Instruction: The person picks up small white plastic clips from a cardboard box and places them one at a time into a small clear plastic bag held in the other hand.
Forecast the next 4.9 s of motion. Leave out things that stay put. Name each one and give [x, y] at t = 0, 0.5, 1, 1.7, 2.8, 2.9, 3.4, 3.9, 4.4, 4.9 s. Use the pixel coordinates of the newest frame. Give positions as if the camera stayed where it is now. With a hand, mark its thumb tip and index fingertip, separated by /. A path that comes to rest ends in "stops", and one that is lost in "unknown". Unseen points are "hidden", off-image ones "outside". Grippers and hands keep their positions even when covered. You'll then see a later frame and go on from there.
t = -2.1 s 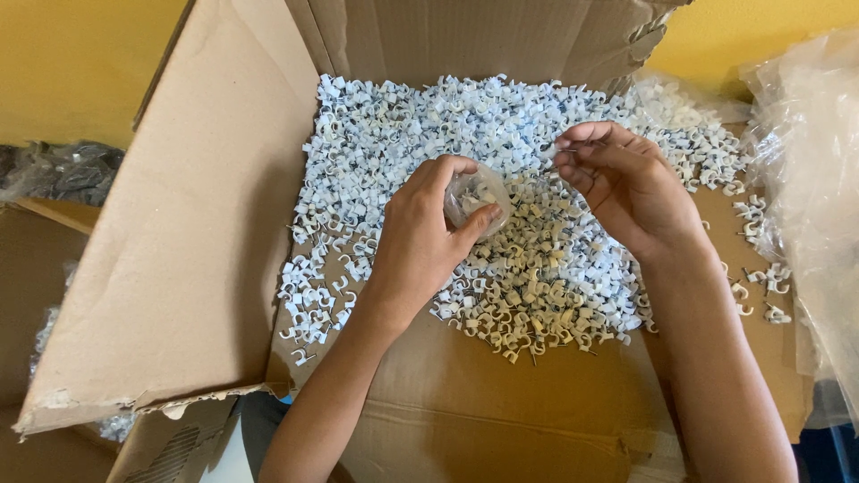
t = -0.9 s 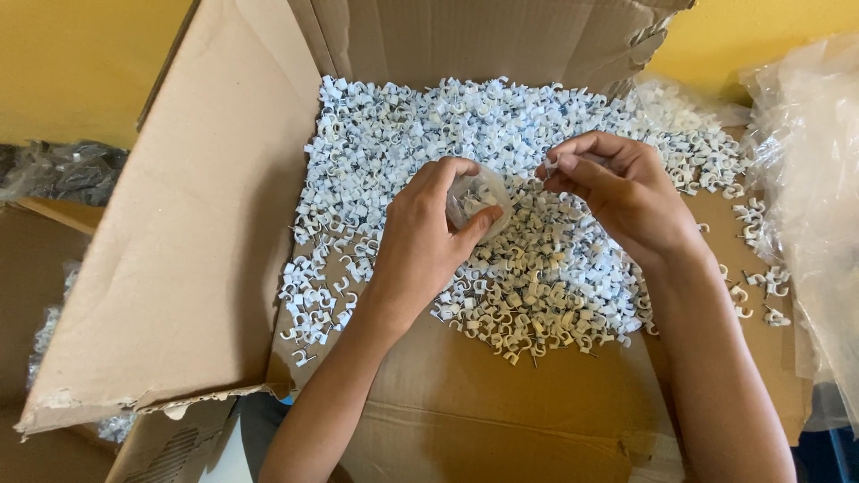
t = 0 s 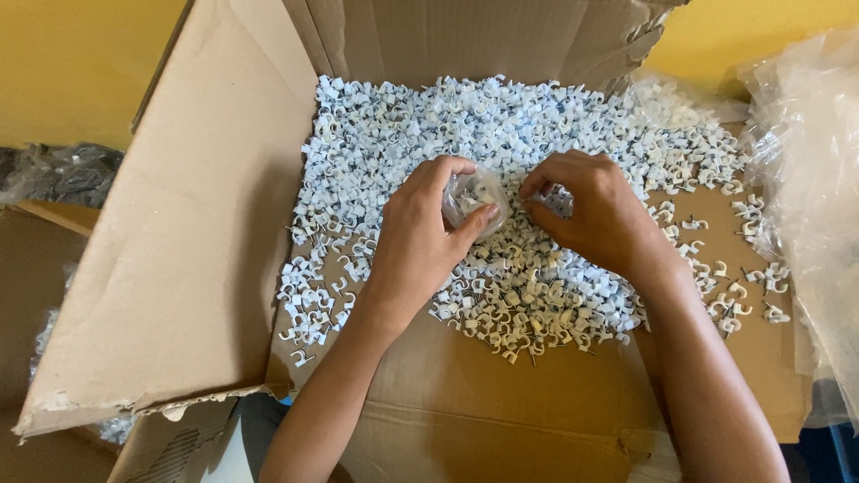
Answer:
left hand: [496, 208]/[471, 170] [499, 206]/[471, 170] [494, 203]/[466, 166] [495, 202]/[467, 164] [499, 204]/[463, 167] [496, 205]/[463, 167] stops
right hand: [523, 208]/[522, 192] [553, 165]/[549, 155] [516, 189]/[512, 158] [511, 199]/[507, 187] [560, 199]/[560, 163] [561, 186]/[563, 153] [517, 187]/[509, 163] [515, 182]/[517, 172] [509, 177]/[511, 170] [514, 187]/[512, 178]

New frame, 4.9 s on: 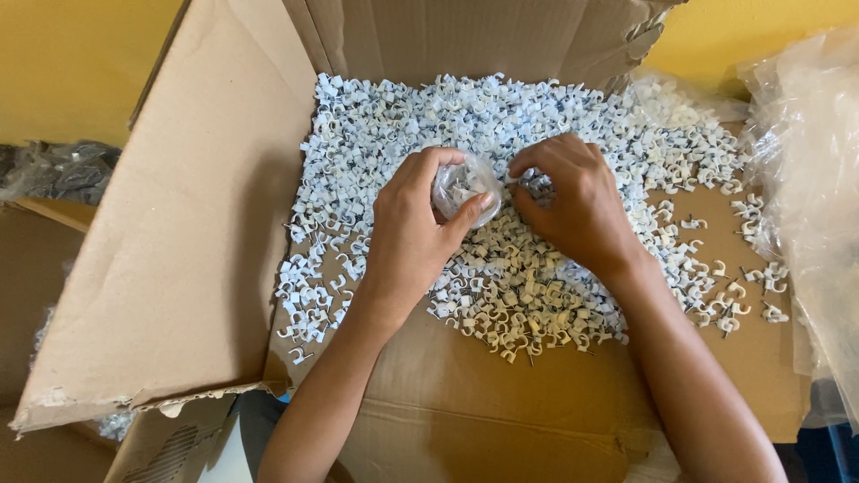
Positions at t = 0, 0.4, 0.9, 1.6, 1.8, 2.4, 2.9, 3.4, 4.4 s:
small clear plastic bag: [467, 189] [470, 192] [483, 204] [473, 194] stops
white plastic clip: [509, 181] [530, 164] [514, 188] hidden hidden hidden hidden hidden hidden
left hand: [487, 193]/[460, 157] [497, 199]/[464, 161] [504, 215]/[480, 172] [495, 208]/[467, 166] stops
right hand: [513, 185]/[511, 176] [529, 182]/[529, 159] [519, 193]/[514, 177] [522, 183]/[517, 140] [530, 177]/[521, 158] [546, 162]/[542, 143] [518, 182]/[513, 164] [540, 161]/[539, 145] [520, 187]/[516, 164]

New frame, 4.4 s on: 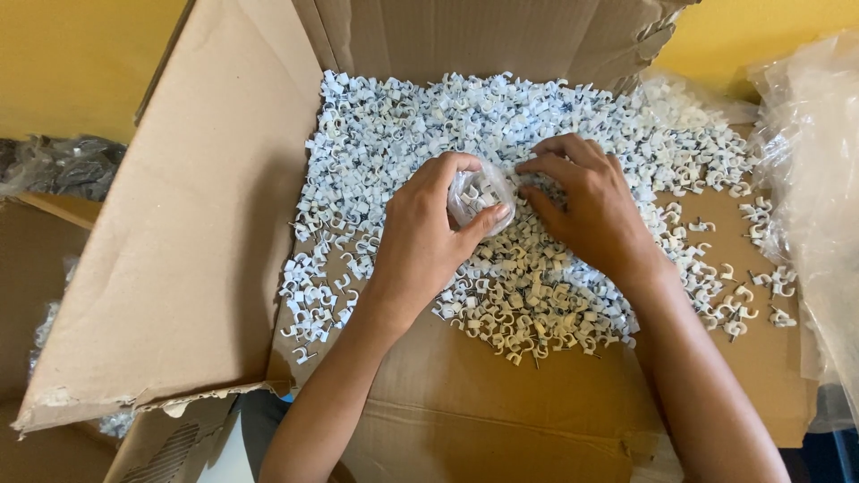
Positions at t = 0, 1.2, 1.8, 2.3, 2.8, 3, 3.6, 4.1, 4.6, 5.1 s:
white plastic clip: hidden hidden hidden hidden hidden hidden [543, 166] [505, 196] hidden hidden
left hand: [506, 213]/[478, 171] [507, 209]/[475, 170] [497, 198]/[464, 161] [496, 201]/[466, 163] [494, 198]/[464, 161] [494, 198]/[463, 161] [504, 206]/[467, 167] [518, 220]/[487, 176] [503, 211]/[470, 166] [503, 210]/[473, 169]
right hand: [525, 190]/[522, 167] [609, 132]/[590, 137] [507, 194]/[507, 169] [511, 192]/[513, 177] [510, 183]/[508, 170] [514, 183]/[510, 175] [553, 168]/[564, 135] [517, 211]/[528, 166] [518, 189]/[523, 157] [526, 178]/[521, 170]

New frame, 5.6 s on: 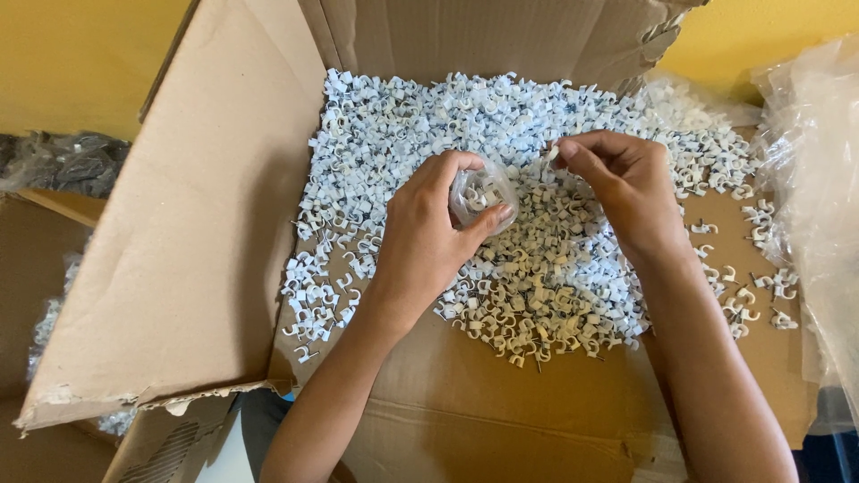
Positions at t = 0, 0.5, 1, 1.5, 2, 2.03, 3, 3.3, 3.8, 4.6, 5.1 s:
white plastic clip: [552, 153] [575, 139] [575, 137] hidden hidden hidden hidden hidden hidden hidden hidden
right hand: [563, 150]/[553, 149] [583, 146]/[575, 124] [591, 142]/[576, 129] [516, 193]/[517, 172] [566, 149]/[562, 143] [569, 149]/[564, 143] [539, 181]/[543, 153] [562, 173]/[558, 162] [577, 156]/[575, 123] [577, 163]/[580, 120] [545, 192]/[535, 170]

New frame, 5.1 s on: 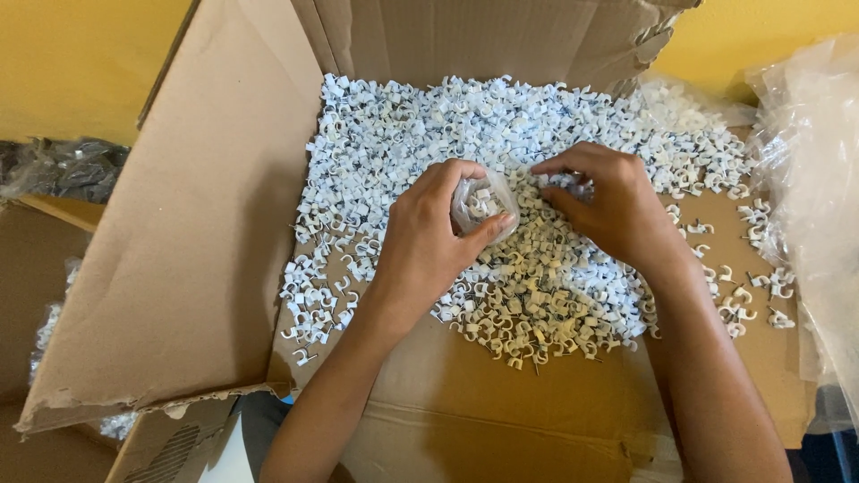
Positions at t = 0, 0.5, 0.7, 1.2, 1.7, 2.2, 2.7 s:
white plastic clip: hidden hidden hidden hidden [564, 182] [565, 162] [572, 152]
right hand: [541, 193]/[532, 170] [558, 179]/[554, 156] [560, 178]/[558, 157] [568, 181]/[564, 158] [558, 189]/[559, 176] [573, 164]/[568, 156] [579, 148]/[578, 142]

